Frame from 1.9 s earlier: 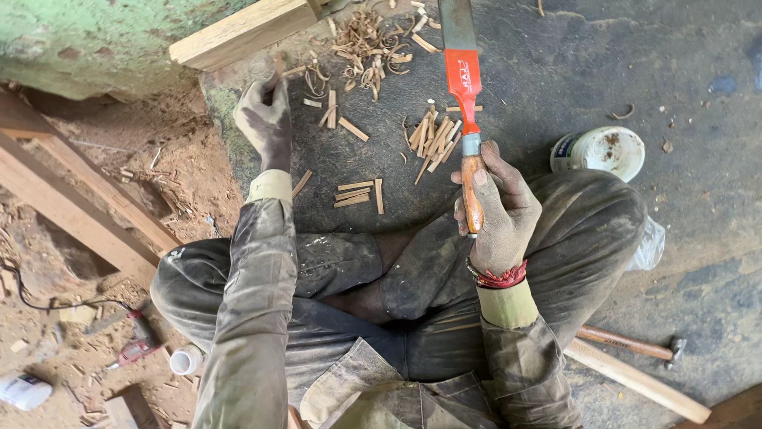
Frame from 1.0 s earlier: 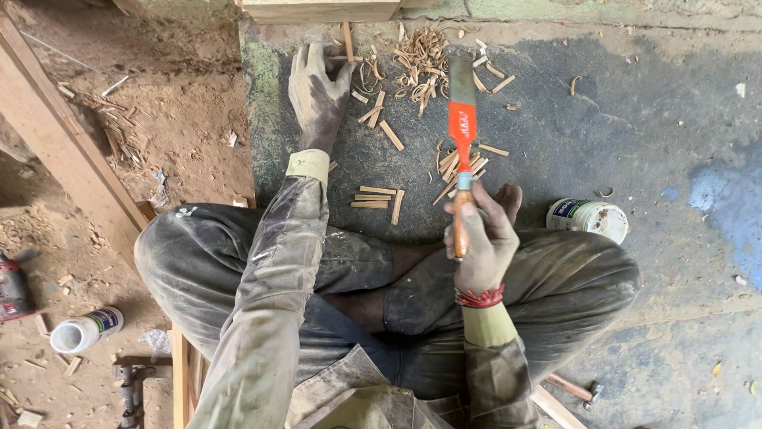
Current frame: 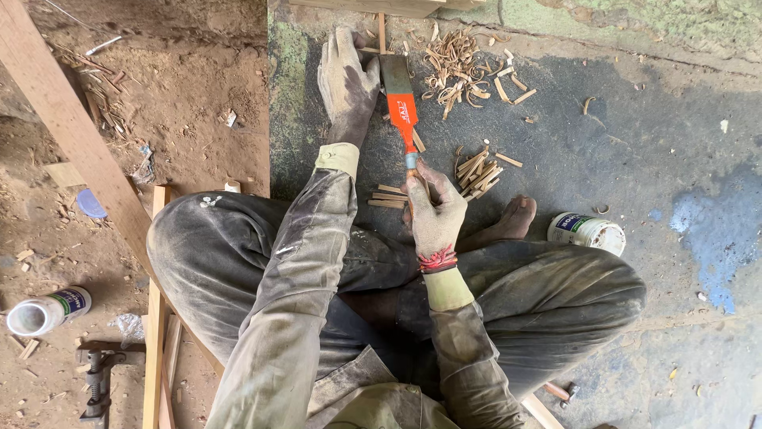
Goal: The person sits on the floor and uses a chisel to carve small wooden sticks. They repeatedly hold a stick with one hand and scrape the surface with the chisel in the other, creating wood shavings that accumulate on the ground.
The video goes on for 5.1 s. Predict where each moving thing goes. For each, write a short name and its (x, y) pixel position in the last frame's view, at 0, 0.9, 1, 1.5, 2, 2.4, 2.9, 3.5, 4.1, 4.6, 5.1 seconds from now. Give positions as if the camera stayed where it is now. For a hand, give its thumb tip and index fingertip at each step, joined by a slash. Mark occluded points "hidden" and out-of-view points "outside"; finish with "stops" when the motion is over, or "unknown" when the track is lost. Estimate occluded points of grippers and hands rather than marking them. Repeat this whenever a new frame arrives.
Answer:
orange chisel with wooden handle: (406, 131) (416, 110) (435, 113) (407, 127) (398, 110) (439, 123) (422, 131) (405, 133) (402, 99) (432, 134) (415, 130)
left hand: (375, 62)/(361, 45) (385, 55)/(356, 44) (386, 51)/(356, 40) (377, 57)/(359, 43) (375, 53)/(359, 41) (379, 57)/(374, 35) (383, 62)/(372, 59) (373, 59)/(367, 61) (382, 63)/(368, 54) (380, 48)/(380, 39) (381, 55)/(377, 51)
right hand: (412, 182)/(414, 165) (429, 154)/(426, 133) (443, 164)/(442, 144) (413, 175)/(415, 157) (398, 153)/(407, 137) (453, 165)/(445, 142) (428, 177)/(429, 158) (413, 180)/(415, 163) (402, 139)/(408, 124) (442, 182)/(440, 163) (423, 176)/(423, 158)

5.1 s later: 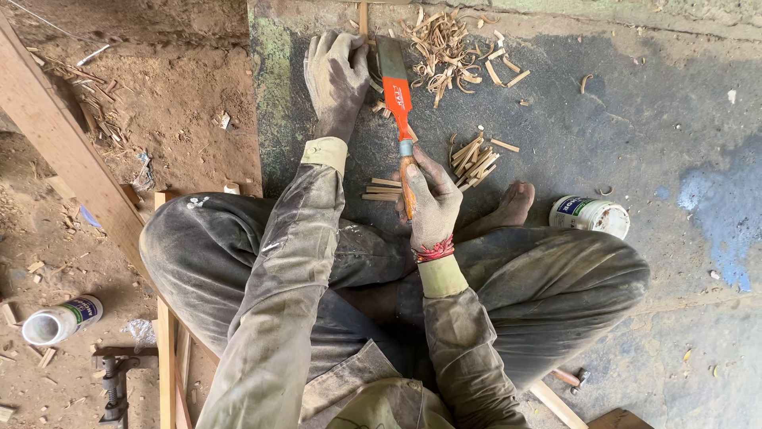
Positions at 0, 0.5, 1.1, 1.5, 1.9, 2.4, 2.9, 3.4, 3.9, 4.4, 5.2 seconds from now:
left hand: (363, 45)/(359, 40) (365, 44)/(358, 44) (369, 49)/(360, 44) (370, 45)/(367, 34) (364, 39)/(360, 25) (360, 41)/(355, 31) (360, 48)/(354, 40) (362, 46)/(355, 42) (366, 61)/(360, 36) (358, 41)/(357, 31) (359, 42)/(358, 33)

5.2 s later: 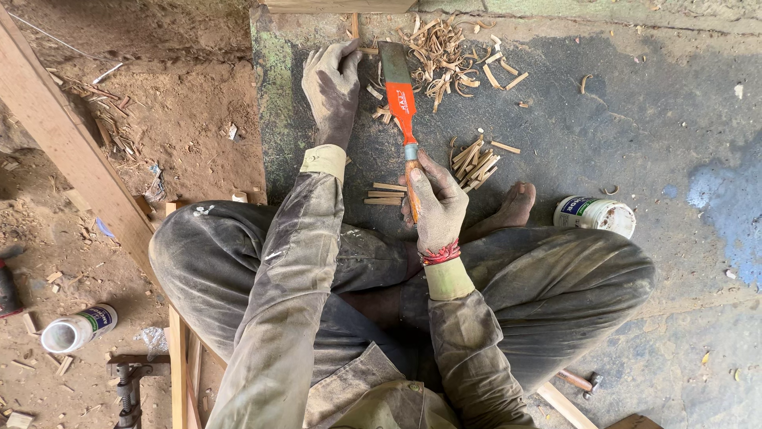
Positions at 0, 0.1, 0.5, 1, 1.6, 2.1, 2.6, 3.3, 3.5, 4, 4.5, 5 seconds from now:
orange chisel with wooden handle: (405, 125) (404, 125) (396, 126) (384, 124) (382, 119) (381, 106) (415, 106) (400, 126) (394, 128) (385, 120) (434, 117) (389, 120)
left hand: (357, 51)/(356, 42) (358, 53)/(355, 50) (356, 53)/(347, 56) (349, 57)/(345, 57) (350, 55)/(345, 56) (354, 60)/(347, 57) (357, 51)/(348, 50) (362, 59)/(353, 57) (358, 56)/(349, 58) (355, 52)/(341, 54) (352, 53)/(344, 39) (355, 52)/(347, 54)
right hand: (416, 172)/(418, 153) (415, 173)/(417, 154) (409, 174)/(411, 156) (406, 170)/(402, 153) (401, 168)/(399, 152) (395, 155)/(395, 139) (432, 164)/(427, 142) (415, 177)/(415, 159) (407, 176)/(408, 157) (394, 158)/(395, 142) (453, 167)/(441, 142) (403, 167)/(401, 151)

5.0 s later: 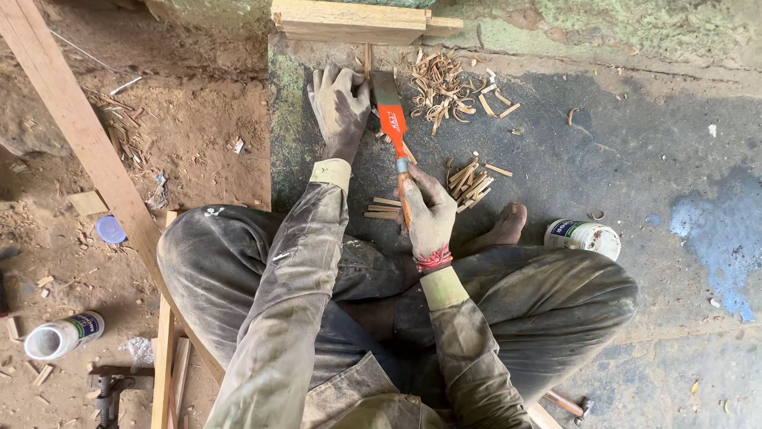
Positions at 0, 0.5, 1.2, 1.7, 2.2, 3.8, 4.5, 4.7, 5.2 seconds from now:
orange chisel with wooden handle: (396, 141) (391, 141) (403, 131) (391, 137) (383, 110) (565, 144) (550, 179) (552, 190) (587, 217)
small wooden stick: (368, 61) (368, 57) (368, 61) (369, 55) hidden (395, 69) hidden hidden hidden
left hand: (367, 80)/(359, 82) (362, 80)/(359, 82) (368, 83)/(360, 85) (361, 79)/(358, 78) (362, 79)/(358, 78) (378, 84)/(372, 82) (445, 209)/(436, 202) (432, 232)/(435, 217) (479, 293)/(482, 269)
right hand: (408, 185)/(407, 170) (401, 184)/(401, 170) (413, 178)/(413, 162) (407, 179)/(405, 166) (391, 153)/(392, 141) (572, 198)/(566, 174) (559, 224)/(552, 201) (549, 223)/(545, 207) (480, 253)/(474, 243)

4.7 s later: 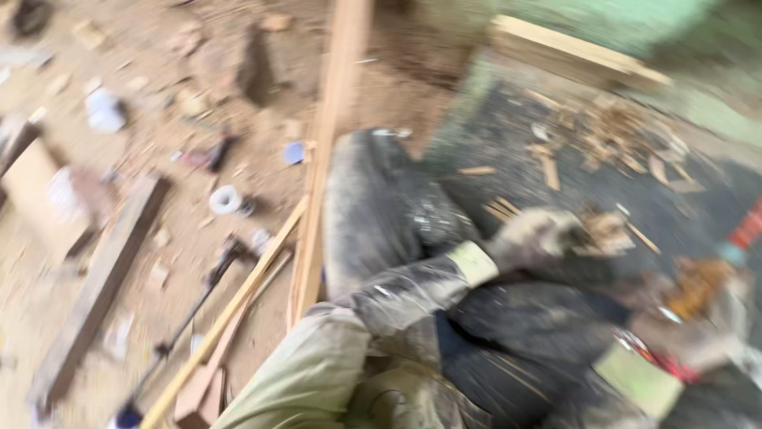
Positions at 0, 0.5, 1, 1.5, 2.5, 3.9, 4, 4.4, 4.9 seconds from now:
orange chisel with wooden handle: (741, 242) outside outside (758, 186) outside (724, 170) (681, 162) (625, 153) (610, 155)
small wooden stick: (508, 205) (508, 205) (508, 205) (508, 205) (606, 145) (630, 80) (626, 88) stops
left hand: (565, 236)/(577, 223) (576, 338)/(594, 318) (577, 368)/(601, 364) (595, 220)/(596, 206) (611, 144)/(586, 148) (618, 102)/(601, 89) (620, 103)/(603, 92) (613, 104)/(600, 93) (604, 104)/(596, 94)
right hand: (718, 275)/(721, 263) (625, 224)/(622, 217) outside outside/(738, 262) (761, 264)/(735, 260) (678, 220)/(690, 210) (666, 211)/(676, 199) (607, 196)/(619, 185) (593, 194)/(600, 187)

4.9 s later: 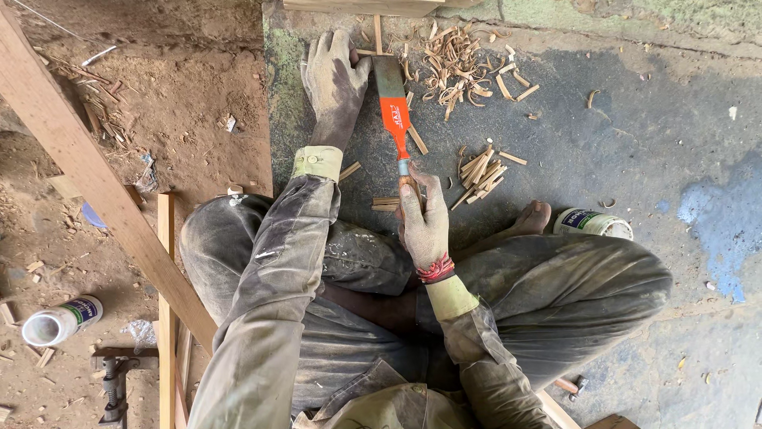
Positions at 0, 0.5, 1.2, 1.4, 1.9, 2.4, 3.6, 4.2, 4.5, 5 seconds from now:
orange chisel with wooden handle: (399, 137) (390, 100) (400, 137) (398, 136) (394, 99) (444, 131) (397, 126) (436, 121) (399, 134) (398, 124)
left hand: (366, 61)/(352, 56) (366, 59)/(351, 57) (365, 60)/(353, 55) (366, 58)/(353, 56) (369, 58)/(355, 53) (381, 58)/(370, 55) (371, 58)/(359, 61) (378, 62)/(360, 61) (368, 58)/(358, 59) (369, 54)/(360, 57)
right hand: (404, 189)/(406, 173) (390, 158)/(395, 143) (409, 190)/(410, 169) (404, 187)/(406, 169) (397, 145)/(400, 127) (455, 185)/(450, 164) (400, 173)/(406, 160) (440, 170)/(431, 147) (408, 182)/(410, 166) (400, 170)/(405, 156)

